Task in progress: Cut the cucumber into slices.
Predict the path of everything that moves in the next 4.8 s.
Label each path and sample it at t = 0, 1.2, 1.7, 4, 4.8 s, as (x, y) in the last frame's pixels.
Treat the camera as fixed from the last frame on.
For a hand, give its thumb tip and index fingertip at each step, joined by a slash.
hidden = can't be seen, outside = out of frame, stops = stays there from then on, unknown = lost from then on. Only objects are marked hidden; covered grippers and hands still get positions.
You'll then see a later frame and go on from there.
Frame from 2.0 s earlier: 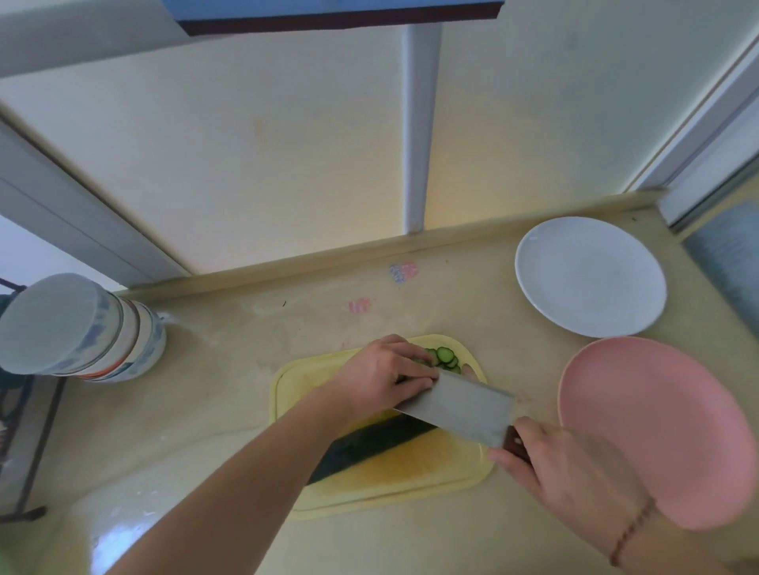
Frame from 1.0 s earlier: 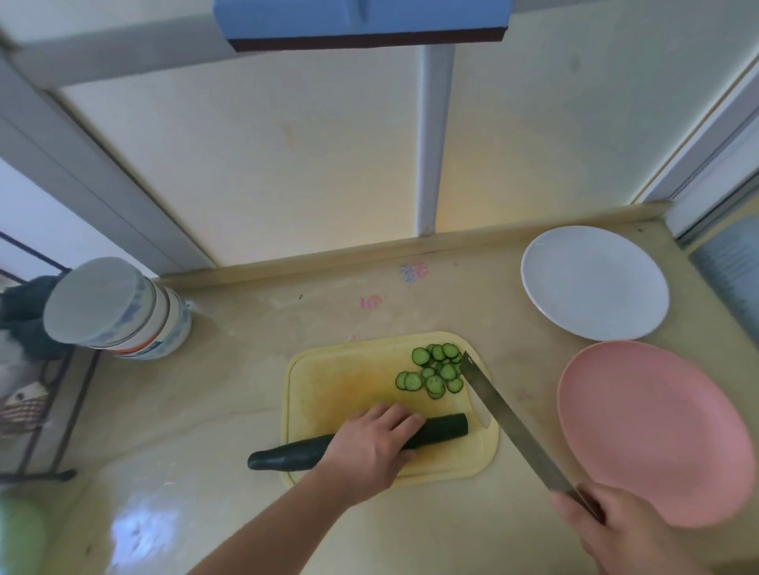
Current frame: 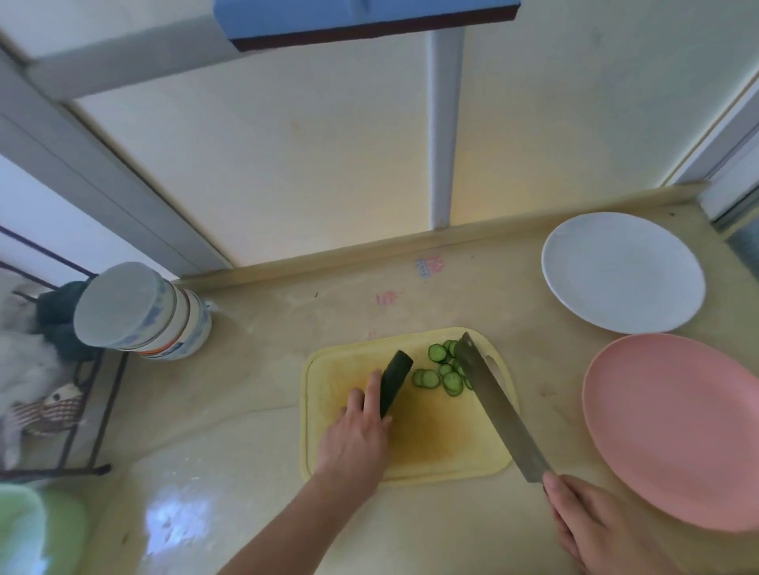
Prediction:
cleaver with brown handle: (508, 421) (445, 452) hidden hidden (433, 441)
long dark green cucumber with tapered tip: (375, 405) (391, 444) (396, 445) (355, 360) (355, 360)
left hand: (388, 408)/(372, 363) (420, 459)/(410, 434) (423, 455)/(416, 437) (416, 454)/(419, 419) (411, 445)/(412, 421)
right hand: (539, 477)/(570, 531) (474, 505)/(483, 554) unknown

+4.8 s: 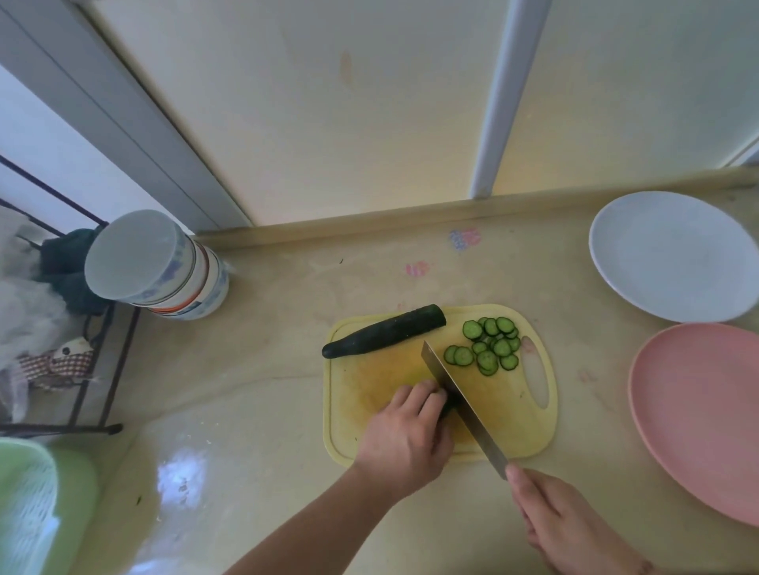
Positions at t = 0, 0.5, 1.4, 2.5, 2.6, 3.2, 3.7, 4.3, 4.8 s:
cleaver with brown handle: (472, 421) (474, 427) (471, 410) (468, 406) (468, 408) (463, 410) (460, 407) (457, 411) (463, 403)
short cucumber section: (441, 407) (440, 407) (436, 409) (437, 410) (436, 410) (435, 411) (433, 411) (431, 413) (428, 416)
left hand: (445, 424)/(445, 399) (438, 420)/(447, 398) (438, 415)/(444, 397) stops
right hand: (504, 465)/(532, 510) (514, 479)/(530, 518) (514, 452)/(537, 499) (513, 450)/(538, 496) (512, 456)/(540, 501) (507, 459)/(534, 504) (503, 453)/(533, 494) (501, 456)/(524, 500) (509, 447)/(538, 491)

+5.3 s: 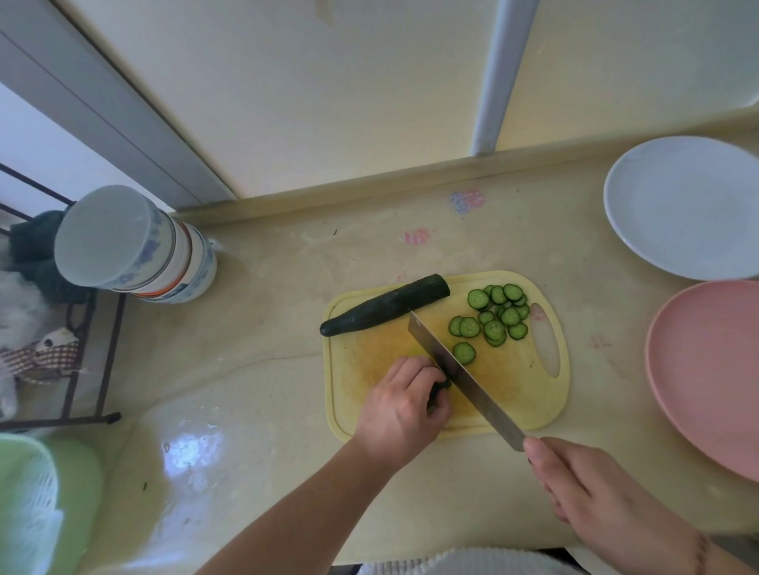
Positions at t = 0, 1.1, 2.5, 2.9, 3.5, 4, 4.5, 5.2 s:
cleaver with brown handle: (474, 391) (470, 392) (465, 390) (456, 387) (486, 359) (524, 377) (574, 380) (571, 383)
short cucumber section: (434, 392) (434, 394) (433, 396) (430, 397) (432, 398) hidden hidden (418, 416)
left hand: (442, 387)/(443, 378) (441, 386)/(438, 384) (439, 386)/(432, 388) (438, 385)/(432, 386) (436, 384)/(431, 388) (462, 406)/(461, 395) (553, 371)/(554, 361) (543, 351)/(556, 342)
right hand: (531, 444)/(565, 483) (526, 443)/(557, 485) (517, 446)/(550, 483) (507, 438)/(533, 481) (539, 390)/(566, 438) (586, 435)/(598, 423) (573, 417)/(604, 406) (585, 432)/(600, 400)

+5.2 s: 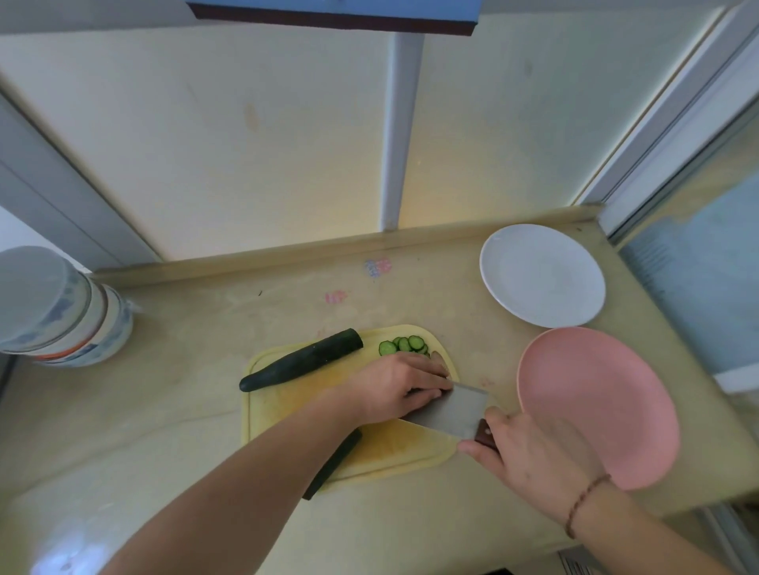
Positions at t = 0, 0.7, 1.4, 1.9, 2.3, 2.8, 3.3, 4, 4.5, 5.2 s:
cleaver with brown handle: (455, 413) (473, 429) (389, 441) (385, 444) (377, 439) (374, 433) (374, 435) (371, 427) (364, 431) (365, 432)
short cucumber section: (333, 462) (333, 462) (344, 434) (347, 435) (345, 436) stops
pile of cucumber slices: (406, 349) (417, 359) (395, 363) stops
left hand: (437, 389)/(449, 382) (405, 361)/(414, 355) (351, 437)/(351, 416) (349, 436)/(354, 418) (348, 436)/(353, 417) (347, 436)/(351, 420) stops
right hand: (463, 450)/(481, 426) (520, 465)/(546, 469) (427, 473)/(456, 511) (420, 488)/(460, 526) (418, 477)/(446, 517) (414, 476)/(448, 512) (413, 473)/(444, 515) (408, 474)/(440, 510) (402, 470)/(426, 513) (403, 478)/(439, 512)

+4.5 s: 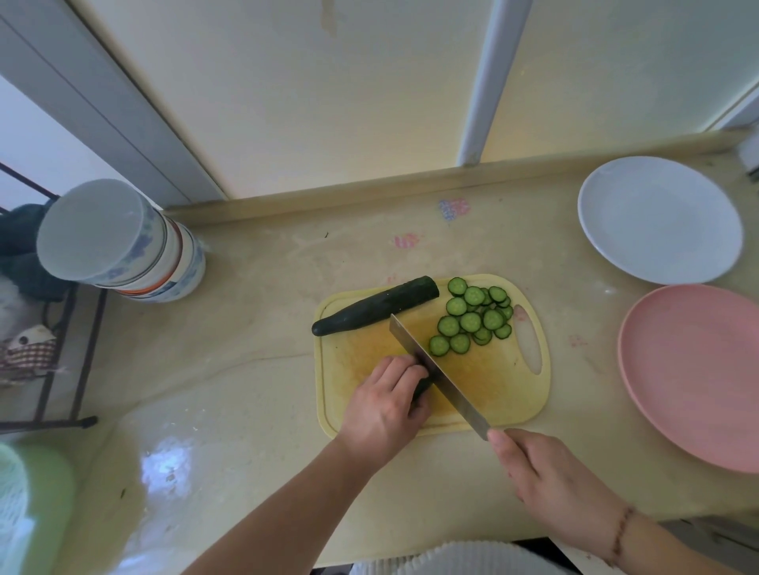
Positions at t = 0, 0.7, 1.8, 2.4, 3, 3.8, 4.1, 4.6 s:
cleaver with brown handle: (448, 387) (451, 388) (445, 384) (442, 381) (439, 383) (442, 384) (433, 383) (441, 384)
left hand: (424, 390)/(425, 372) (423, 388)/(423, 373) (423, 387)/(422, 373) (422, 388)/(419, 374) (422, 388)/(420, 375) (422, 388)/(419, 375) (420, 387)/(418, 376) (419, 386)/(410, 385)
right hand: (496, 431)/(517, 475) (501, 441)/(534, 477) (495, 431)/(519, 475) (484, 426)/(513, 464) (482, 428)/(507, 468) (486, 431)/(515, 470) (472, 422)/(494, 464) (487, 429)/(518, 469)

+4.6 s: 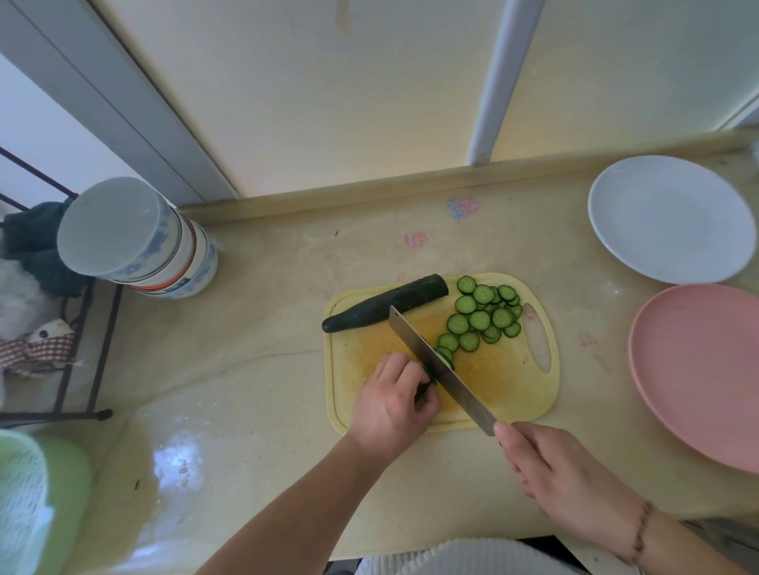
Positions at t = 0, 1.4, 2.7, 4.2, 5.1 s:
cleaver with brown handle: (451, 381) (487, 374) (610, 406) (457, 401) (452, 398)
short cucumber section: (422, 389) (425, 392) (408, 411) (417, 395) (417, 395)
left hand: (428, 383)/(420, 381) (429, 387)/(423, 383) (467, 326)/(472, 315) (421, 395)/(422, 380) (421, 396)/(418, 382)
right hand: (498, 425)/(528, 466) (540, 428)/(568, 459) (676, 464)/(671, 482) (508, 451)/(540, 488) (505, 450)/(540, 481)

